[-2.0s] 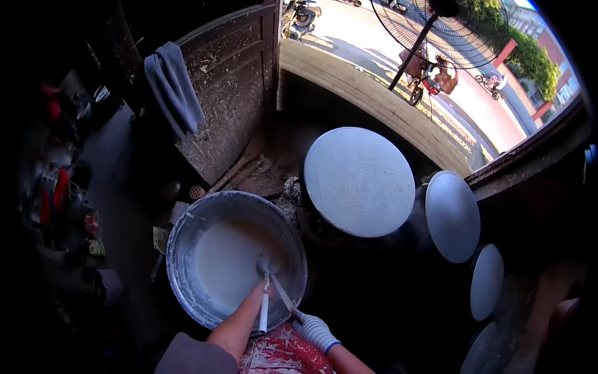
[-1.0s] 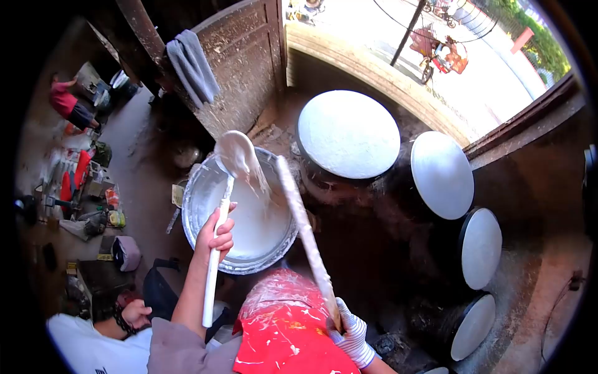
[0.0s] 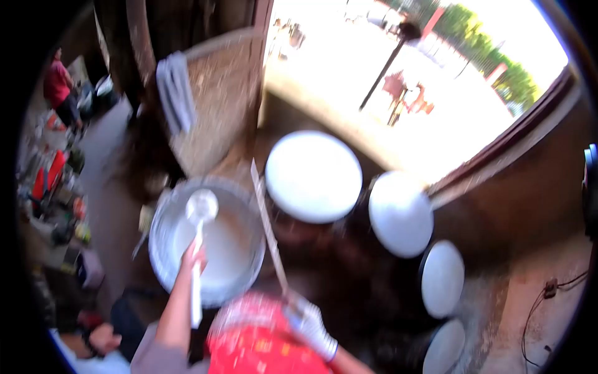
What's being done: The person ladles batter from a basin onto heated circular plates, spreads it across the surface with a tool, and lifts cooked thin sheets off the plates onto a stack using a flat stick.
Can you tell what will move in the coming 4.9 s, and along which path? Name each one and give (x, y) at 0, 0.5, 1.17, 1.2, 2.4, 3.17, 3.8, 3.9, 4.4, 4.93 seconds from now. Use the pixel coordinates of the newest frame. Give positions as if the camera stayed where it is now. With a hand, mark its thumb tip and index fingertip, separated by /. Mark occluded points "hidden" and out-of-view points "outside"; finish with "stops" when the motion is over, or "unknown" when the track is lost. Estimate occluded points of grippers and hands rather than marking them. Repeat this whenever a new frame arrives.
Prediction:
metal ladle with white handle: (199, 239) (181, 248) (195, 256) (198, 257) (441, 227) (432, 218) (424, 198) (421, 190) (407, 188) (404, 192)
flat wooden stick: (270, 232) (275, 240) (293, 253) (297, 252) (438, 255) (427, 255) (430, 219) (435, 232) (433, 231) (419, 213)
left hand: (194, 240)/(202, 240) (178, 257)/(187, 255) (189, 262)/(199, 260) (191, 263)/(202, 261) (443, 229)/(439, 232) (427, 224)/(431, 217) (419, 202)/(423, 196) (416, 196)/(420, 189) (404, 196)/(405, 186) (405, 199)/(402, 198)
right hand: (286, 310)/(289, 294) (285, 305)/(288, 291) (296, 315)/(298, 303) (300, 317)/(302, 305) (422, 282)/(431, 278) (402, 269)/(409, 271) (414, 230)/(419, 232) (413, 239)/(419, 241) (411, 240)/(415, 242) (407, 233)/(409, 231)

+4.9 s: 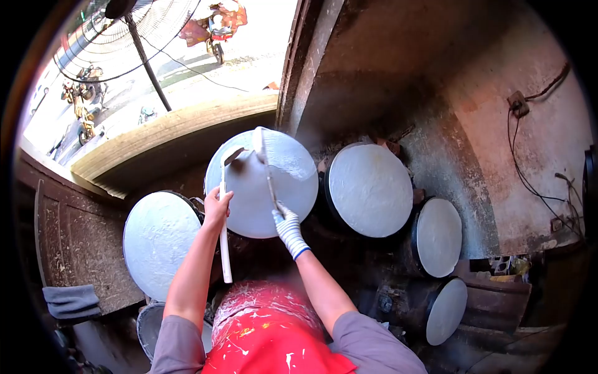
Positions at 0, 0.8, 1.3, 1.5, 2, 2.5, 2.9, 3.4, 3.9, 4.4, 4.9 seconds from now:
metal ladle with white handle: (223, 186) (216, 201) (213, 211) (210, 214) (204, 222) (199, 230) (198, 231) (199, 233) (204, 241) (172, 236) (129, 251)
flat wooden stick: (269, 175) (274, 171) (270, 170) (265, 185) (269, 180) (264, 191) (257, 204) (274, 187) (266, 213) (329, 137) (227, 210)
left hand: (232, 193)/(229, 192) (221, 204)/(222, 209) (217, 214)/(220, 215) (214, 218)/(217, 217) (207, 226)/(210, 224) (201, 234)/(205, 232) (198, 235)/(204, 234) (200, 236)/(205, 235) (204, 243)/(208, 243) (170, 243)/(180, 237) (129, 261)/(143, 250)
right hand: (274, 211)/(276, 202) (295, 197)/(294, 191) (296, 191)/(294, 185) (300, 200)/(298, 192) (300, 191)/(297, 184) (302, 195)/(297, 190) (302, 201)/(298, 197) (306, 201)/(302, 195) (314, 221)/(310, 215) (349, 188)/(345, 176) (240, 237)/(234, 243)

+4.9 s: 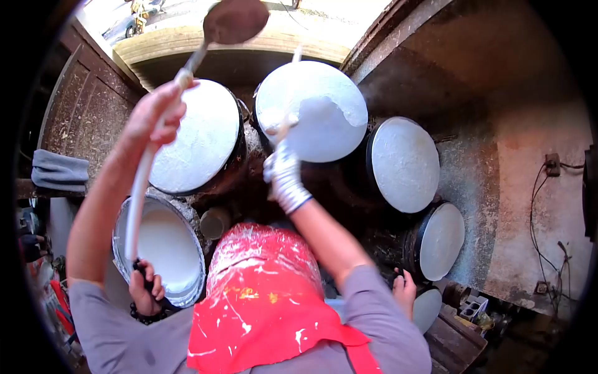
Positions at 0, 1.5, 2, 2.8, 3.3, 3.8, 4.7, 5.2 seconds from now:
metal ladle with white handle: (184, 78) (215, 143) (262, 149) (274, 183) (277, 190) (259, 181) (255, 174) (255, 166)
flat wooden stick: (288, 108) (308, 162) (324, 177) (359, 158) (350, 172) (359, 123) (347, 131) (332, 149)
left hand: (181, 81)/(196, 89) (214, 160)/(226, 159) (258, 157)/(268, 156) (269, 189)/(281, 185) (271, 196)/(283, 193) (251, 188)/(265, 184) (249, 180)/(263, 177) (250, 172)/(263, 169)
right hand: (288, 138)/(277, 143) (303, 201)/(291, 210) (331, 209)/(321, 221) (368, 189)/(363, 204) (364, 198)/(357, 212) (367, 169)/(374, 156) (338, 164)/(343, 156) (327, 191)/(334, 180)

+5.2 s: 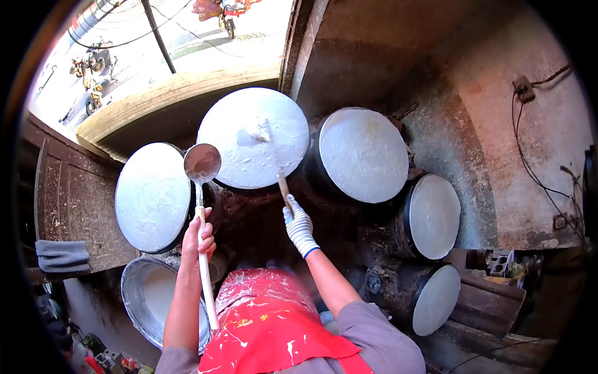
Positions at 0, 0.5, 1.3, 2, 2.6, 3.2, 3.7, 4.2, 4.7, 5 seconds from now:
metal ladle with white handle: (200, 210) (201, 205) (217, 177) (188, 140) (154, 174) (193, 193) (204, 188) (104, 148) (103, 144) (108, 145)
flat wooden stick: (278, 166) (261, 167) (274, 185) (258, 187) (257, 199) (309, 212) (294, 223) (555, 130) (577, 151) (571, 130)
left hand: (196, 217)/(208, 210) (197, 212)/(209, 206) (219, 173)/(225, 179) (183, 137)/(197, 135) (149, 182)/(162, 173) (181, 204)/(204, 195) (190, 195)/(220, 188) (91, 152)/(121, 140) (90, 148)/(117, 141) (96, 149)/(123, 142)
right hand: (287, 209)/(290, 196) (286, 196)/(287, 182) (292, 213)/(288, 209) (267, 228)/(269, 213) (257, 241)/(261, 228) (322, 251)/(325, 243) (329, 250)/(329, 235) (547, 161)/(549, 146) (573, 168)/(570, 146) (472, 274)/(466, 266)

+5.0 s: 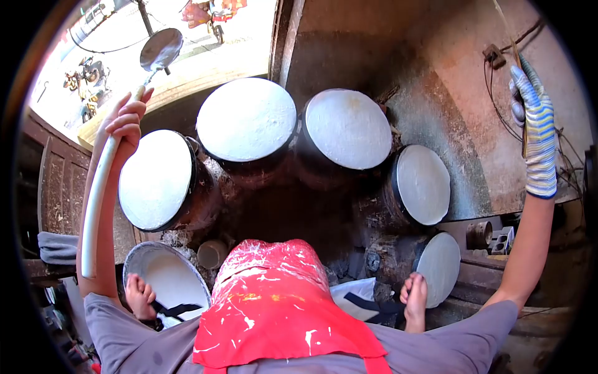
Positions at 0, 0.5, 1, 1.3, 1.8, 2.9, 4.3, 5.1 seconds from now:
metal ladle with white handle: (137, 93) (159, 89) (216, 102) (229, 108) (219, 118) (217, 125) (202, 160) (259, 125)
flat wooden stick: (516, 51) (504, 55) (386, 155) (378, 146) (382, 146) (362, 141) (372, 149) (367, 82)
left hand: (125, 96)/(150, 89) (247, 251)/(257, 238) (273, 254)/(276, 239) (289, 256)/(289, 242) (279, 239)/(284, 230) (284, 240)/(287, 228) (191, 165)/(211, 164) (247, 126)/(265, 129)
right hand: (459, 200)/(452, 196) (286, 244)/(277, 232) (368, 175)/(368, 176) (365, 171)/(364, 171) (366, 175)/(366, 175) (349, 169)/(349, 169) (361, 191)/(361, 190) (379, 111)/(385, 107)

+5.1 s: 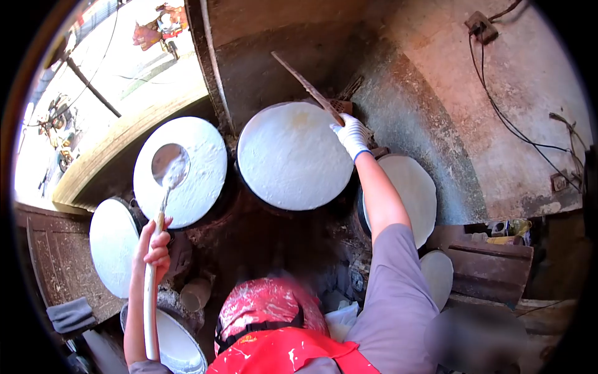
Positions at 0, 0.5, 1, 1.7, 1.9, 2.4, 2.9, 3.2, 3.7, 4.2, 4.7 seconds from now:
metal ladle with white handle: (160, 217) (177, 207) (151, 234) (181, 262) (192, 275) (200, 296) (159, 276) (129, 277) (119, 303) (133, 342) (166, 337)
flat wooden stick: (310, 89) (290, 90) (352, 91) (356, 329) (315, 349) (301, 326) (339, 301) (296, 275) (194, 254) (139, 297) (155, 328)
thin round cooked sheet: (295, 156) (294, 155) (309, 165) (382, 329) (344, 339) (320, 342) (319, 338) (319, 338) (319, 338) hidden hidden
left hand: (147, 223)/(167, 220) (163, 216)/(184, 209) (140, 237)/(158, 235) (165, 262)/(187, 267) (176, 273)/(201, 279) (185, 296)/(209, 299) (152, 280)/(166, 282) (125, 283)/(136, 284) (118, 308)/(126, 304) (131, 343)/(136, 337) (163, 335)/(168, 336)
right hand: (332, 126)/(340, 117) (319, 110)/(323, 104) (377, 150)/(380, 143) outside/(375, 371) outside (298, 354)/(307, 347) (307, 326)/(308, 321) (267, 304)/(260, 298) (205, 295)/(206, 282) (175, 317)/(166, 303) (163, 329)/(164, 327)

